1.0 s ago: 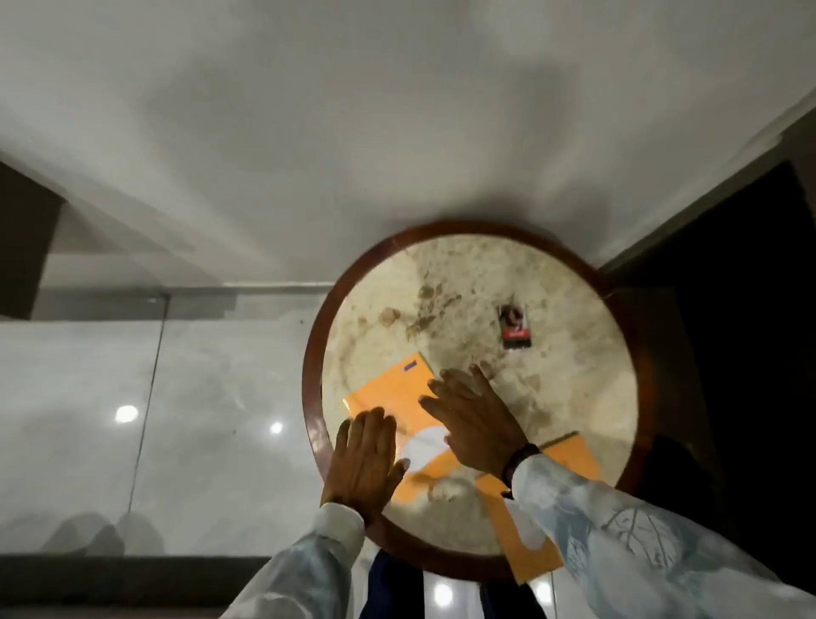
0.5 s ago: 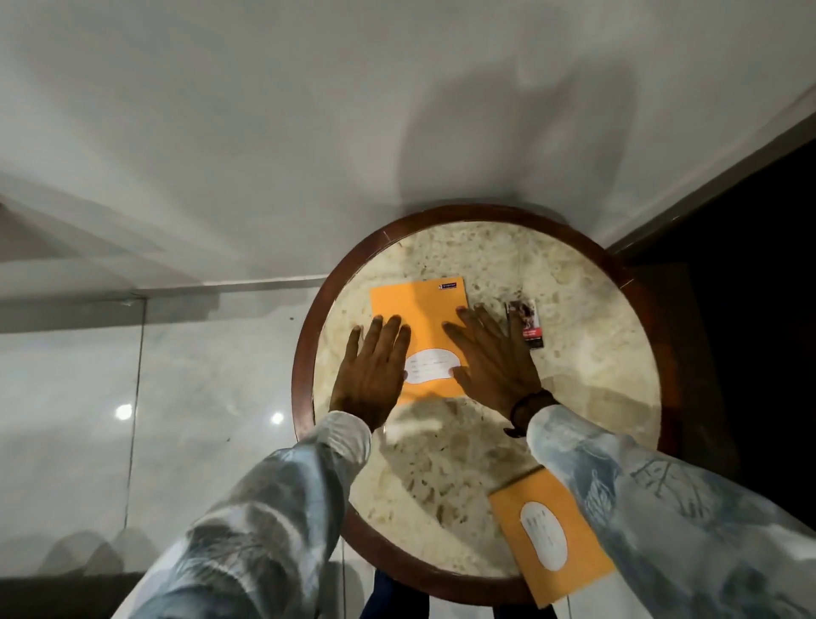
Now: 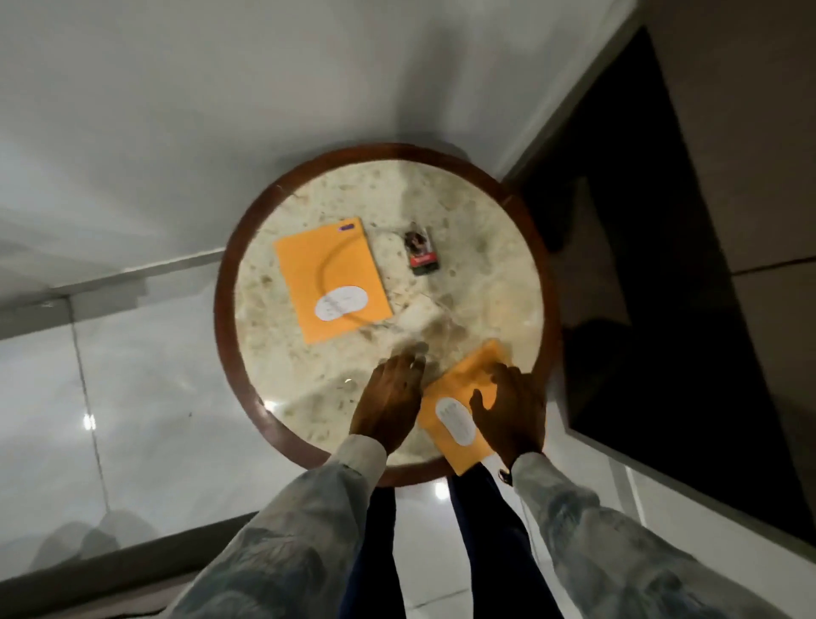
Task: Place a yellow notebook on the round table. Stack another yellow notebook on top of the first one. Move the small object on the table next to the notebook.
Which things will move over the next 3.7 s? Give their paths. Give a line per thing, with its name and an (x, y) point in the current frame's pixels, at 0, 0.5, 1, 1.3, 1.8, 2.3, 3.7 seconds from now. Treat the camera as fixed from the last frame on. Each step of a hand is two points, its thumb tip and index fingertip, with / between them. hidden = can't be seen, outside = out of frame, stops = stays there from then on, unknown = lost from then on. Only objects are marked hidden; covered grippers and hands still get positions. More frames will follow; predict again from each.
yellow notebook with white label: (333, 279) (333, 279) (333, 279) (334, 267) (337, 244) hidden hidden
yellow notebook with white label: (469, 406) (494, 413) (351, 283) (324, 279) (330, 247) (322, 263) (331, 271)
left hand: (410, 398)/(413, 368) (454, 403)/(445, 378) (332, 308)/(307, 298) (314, 303)/(287, 294) (302, 267)/(292, 249) (310, 280)/(285, 270) (355, 293)/(331, 262)
right hand: (476, 399)/(487, 377) (508, 429)/(524, 431) (391, 290)/(386, 282) (352, 279)/(367, 262) (353, 241)/(353, 223) (354, 254)/(367, 234) (417, 260)/(433, 250)

